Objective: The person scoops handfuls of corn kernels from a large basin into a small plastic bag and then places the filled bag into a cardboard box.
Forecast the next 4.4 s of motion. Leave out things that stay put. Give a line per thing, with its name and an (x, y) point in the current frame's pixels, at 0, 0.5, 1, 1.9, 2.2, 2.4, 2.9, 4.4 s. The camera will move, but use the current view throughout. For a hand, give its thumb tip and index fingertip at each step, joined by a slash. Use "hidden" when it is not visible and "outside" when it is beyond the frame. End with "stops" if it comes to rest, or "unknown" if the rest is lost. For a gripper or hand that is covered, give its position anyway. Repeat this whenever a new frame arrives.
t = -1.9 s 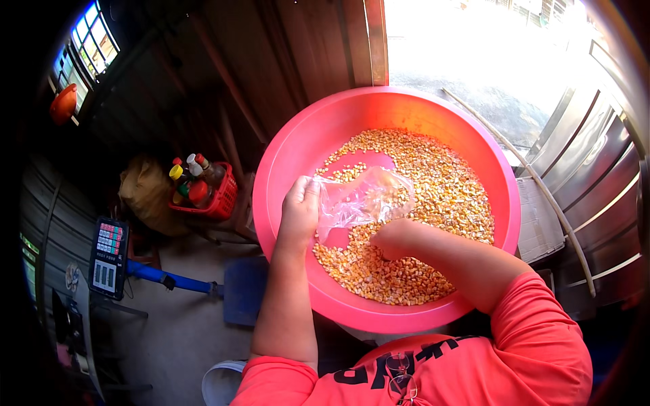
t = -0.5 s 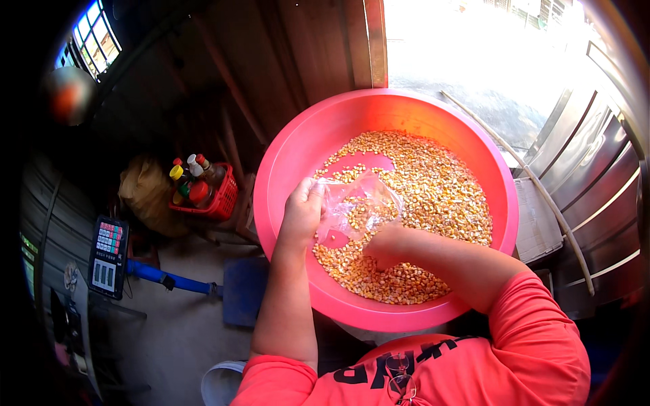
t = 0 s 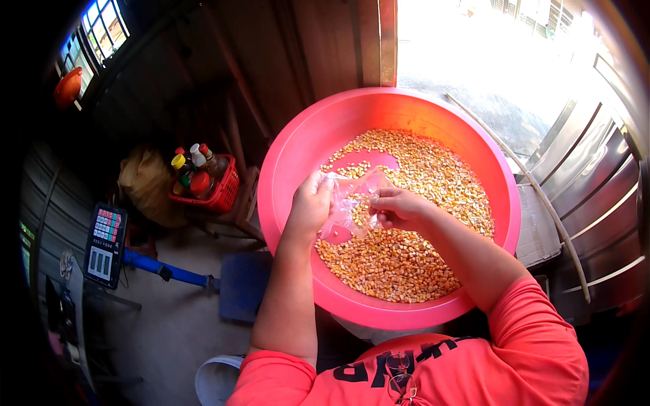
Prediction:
right hand: (372, 200)/(368, 202) (380, 215)/(372, 218) (381, 272)/(372, 269) (377, 206)/(369, 201) (387, 265)/(384, 257) (381, 277)/(373, 272) (374, 208)/(368, 207) (377, 205)/(371, 196)

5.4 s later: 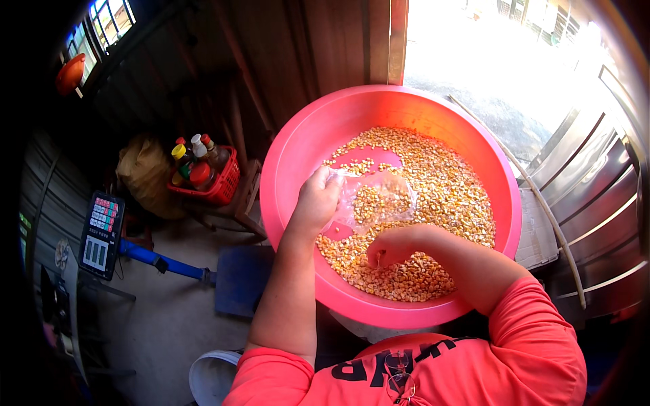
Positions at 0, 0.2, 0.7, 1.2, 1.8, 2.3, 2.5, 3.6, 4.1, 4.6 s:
right hand: (385, 267)/(376, 268) (381, 218)/(370, 211) (380, 219)/(375, 219) (381, 277)/(373, 274) (382, 199)/(378, 181) (370, 285)/(358, 276) (378, 285)/(368, 281) (381, 272)/(374, 261) (384, 277)/(378, 276) (377, 207)/(370, 187)

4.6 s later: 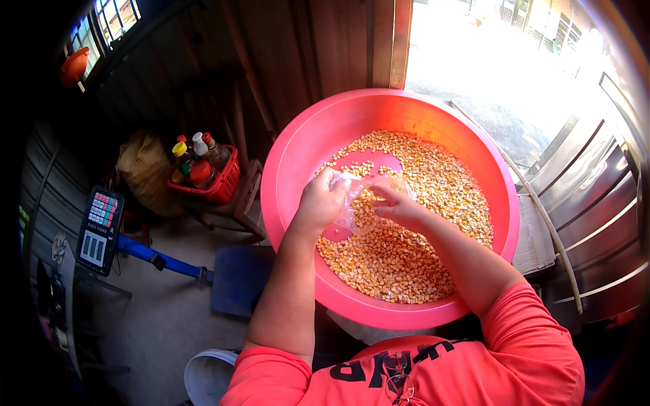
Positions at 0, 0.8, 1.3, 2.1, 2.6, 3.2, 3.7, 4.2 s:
right hand: (375, 210)/(368, 190) (389, 288)/(381, 287) (370, 211)/(365, 205) (379, 289)/(373, 282) (375, 213)/(368, 207) (374, 262)/(368, 253) (379, 272)/(374, 271) (383, 204)/(376, 190)

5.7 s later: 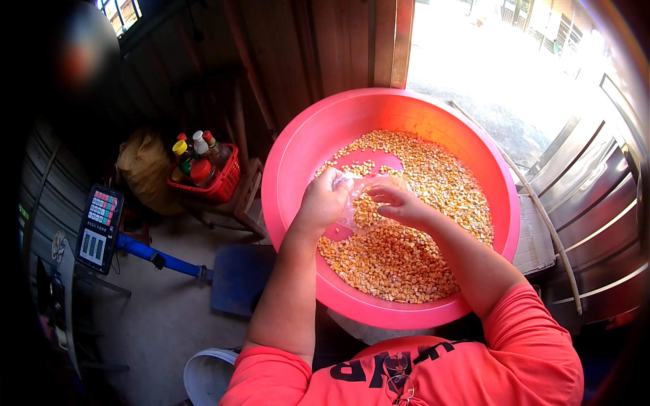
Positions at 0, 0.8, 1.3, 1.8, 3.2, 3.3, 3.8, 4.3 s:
right hand: (376, 211)/(368, 196) (376, 278)/(369, 275) (379, 207)/(371, 187) (370, 280)/(358, 270) (372, 275)/(362, 264) (374, 286)/(364, 277) (375, 245)/(369, 242) (376, 219)/(368, 212)

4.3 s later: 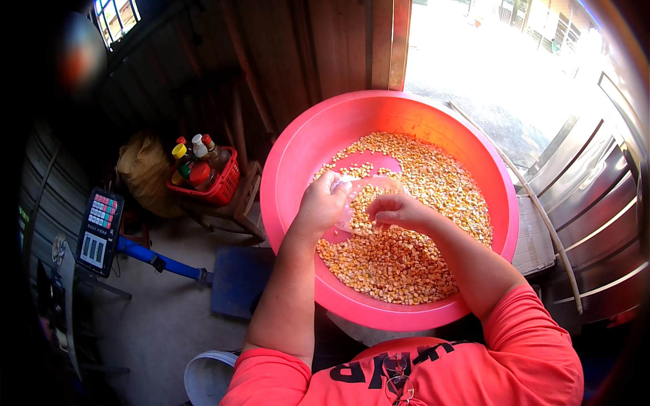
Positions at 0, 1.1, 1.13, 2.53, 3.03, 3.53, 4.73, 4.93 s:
small clear plastic bag: (365, 202) (365, 202) (363, 202) (375, 205) (365, 203) (376, 204) stops
right hand: (376, 221)/(368, 214) (369, 215)/(361, 208) (371, 212)/(362, 203) (373, 268)/(372, 266) (376, 216)/(369, 208) (377, 290)/(369, 284) (377, 283)/(366, 276) (379, 293)/(369, 287)

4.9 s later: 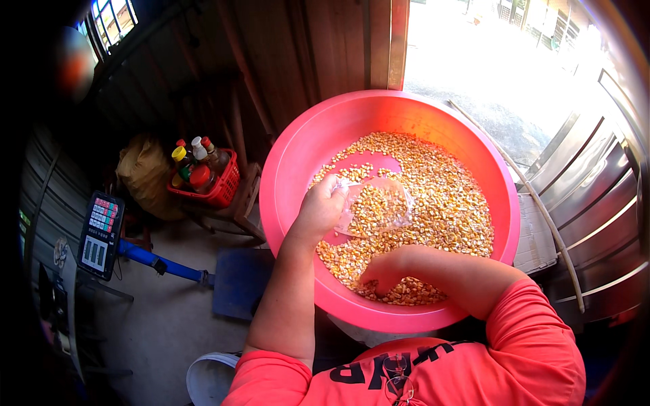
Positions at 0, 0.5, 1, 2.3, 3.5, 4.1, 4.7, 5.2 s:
small clear plastic bag: (375, 205) (370, 200) (372, 205) (372, 190) (363, 195) (361, 218) (360, 223) (359, 211)
left hand: (344, 189)/(343, 192) (345, 188)/(344, 191) (344, 188)/(343, 192) (306, 165)/(311, 167) (319, 162)/(325, 148) (361, 184)/(368, 180) (367, 188)/(368, 185) (337, 174)/(346, 167)
right hand: (381, 294)/(370, 288) (369, 231)/(365, 225) (398, 199)/(404, 189) (424, 163)/(412, 133) (413, 166)/(407, 140) (391, 207)/(369, 174) (388, 212)/(367, 176) (389, 200)/(382, 160)

